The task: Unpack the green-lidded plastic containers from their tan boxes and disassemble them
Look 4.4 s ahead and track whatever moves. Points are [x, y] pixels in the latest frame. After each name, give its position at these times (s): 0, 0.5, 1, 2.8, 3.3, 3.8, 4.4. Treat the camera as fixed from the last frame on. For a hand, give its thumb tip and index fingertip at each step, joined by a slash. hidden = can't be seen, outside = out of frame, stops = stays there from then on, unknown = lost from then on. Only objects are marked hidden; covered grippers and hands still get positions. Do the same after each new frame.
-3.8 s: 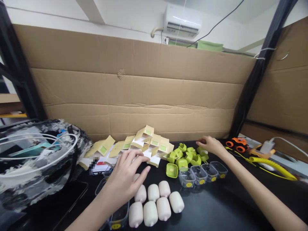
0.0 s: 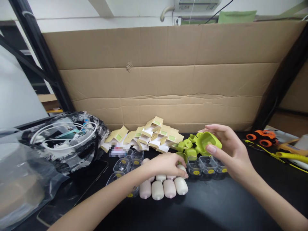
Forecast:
green plastic lid with loop: [209, 142] [232, 130] hidden [234, 147] stops
green plastic lid: hidden hidden hidden hidden hidden [187, 184] [192, 163]
pink capsule-shaped piece: hidden hidden hidden hidden hidden [165, 208] [153, 163]
left hand: [188, 177]/[186, 172] [189, 172]/[185, 169] [151, 173]/[161, 167] unknown
right hand: [206, 144]/[208, 128] [220, 131]/[229, 124] unknown

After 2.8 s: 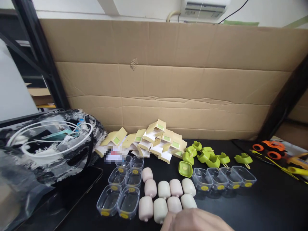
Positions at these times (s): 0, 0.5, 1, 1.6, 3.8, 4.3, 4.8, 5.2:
green plastic lid: hidden hidden [211, 220] [213, 186] hidden hidden [206, 202] [211, 157]
pink capsule-shaped piece: hidden hidden [168, 228] [153, 170] [157, 175] stops
yellow plastic loop: hidden hidden hidden hidden hidden hidden [178, 214] [171, 180]

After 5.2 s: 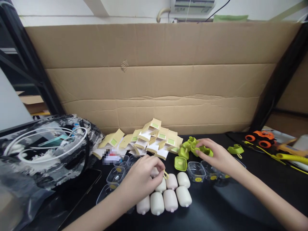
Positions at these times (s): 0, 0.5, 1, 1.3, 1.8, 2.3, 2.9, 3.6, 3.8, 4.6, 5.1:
yellow plastic loop: [166, 175] [165, 166] hidden hidden hidden hidden hidden hidden hidden hidden hidden
green plastic lid: [180, 164] [180, 164] [180, 163] [180, 152] [183, 159] [164, 162] [168, 165] [176, 174] [179, 165] [187, 157] hidden
yellow plastic loop: hidden hidden hidden hidden hidden hidden [176, 163] [168, 164] [165, 165] [167, 167] hidden
left hand: [160, 171]/[163, 172] [163, 160]/[168, 164] [164, 163]/[167, 164] [169, 156]/[168, 155] [172, 164]/[165, 161] [165, 160]/[159, 159] [173, 170]/[171, 165] [171, 173]/[171, 175] [163, 166]/[162, 169] [167, 166]/[167, 164] [167, 166]/[168, 166]
right hand: [197, 150]/[197, 150] [195, 154]/[194, 155] [180, 160]/[179, 159] [180, 144]/[181, 147] [185, 153]/[180, 147] [176, 170]/[166, 156] [176, 164]/[176, 167] [175, 185]/[166, 167] [183, 171]/[179, 158] [186, 155]/[188, 155] [203, 151]/[204, 154]

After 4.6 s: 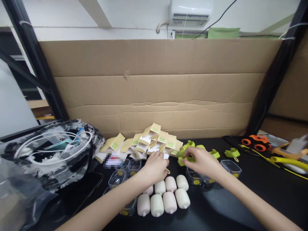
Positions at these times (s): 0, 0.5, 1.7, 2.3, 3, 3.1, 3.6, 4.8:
green plastic lid: hidden [207, 154] [171, 147] [169, 148] [169, 155] [170, 156] [170, 158] [184, 160]
yellow plastic loop: hidden hidden hidden [180, 147] hidden hidden hidden [161, 173]
left hand: [166, 170]/[167, 167] [167, 169]/[168, 169] [172, 157]/[167, 148] [168, 156]/[170, 151] [166, 158]/[169, 157] [166, 158]/[168, 157] [167, 162]/[168, 160] [162, 167]/[163, 171]
right hand: [184, 158]/[186, 158] [201, 155]/[202, 157] [178, 146]/[177, 149] [174, 156]/[173, 146] [172, 165]/[167, 146] [174, 162]/[169, 144] [176, 158]/[176, 160] [183, 153]/[183, 157]

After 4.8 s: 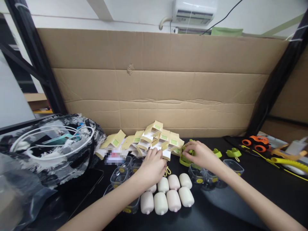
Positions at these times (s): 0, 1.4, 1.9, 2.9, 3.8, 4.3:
green plastic lid: hidden [175, 150] [176, 159] [195, 154] [193, 156] [199, 158]
yellow plastic loop: hidden [183, 151] [179, 153] [173, 156] hidden hidden
left hand: [165, 165]/[166, 169] [178, 154]/[176, 150] [174, 158]/[176, 158] [171, 156]/[172, 158] [171, 170]/[170, 175] [172, 171]/[170, 175]
right hand: [186, 152]/[185, 155] [184, 155]/[181, 150] [180, 161]/[181, 162] [189, 156]/[187, 152] [186, 153]/[185, 149] unknown

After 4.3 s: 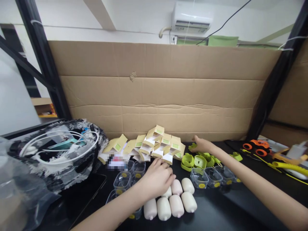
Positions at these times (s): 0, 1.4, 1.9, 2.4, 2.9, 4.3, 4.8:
green plastic lid: [203, 152] [203, 152] [203, 152] [203, 152] [203, 152] [182, 169] [186, 172]
green plastic lid: hidden [177, 166] [183, 168] [193, 141] [190, 154] stops
yellow plastic loop: hidden hidden [176, 163] [171, 170] hidden hidden hidden
left hand: [174, 175]/[172, 179] [184, 169]/[186, 168] [176, 170]/[175, 170] [169, 169]/[168, 169] [169, 171]/[172, 171] [189, 172]/[189, 170] [187, 178]/[185, 175]

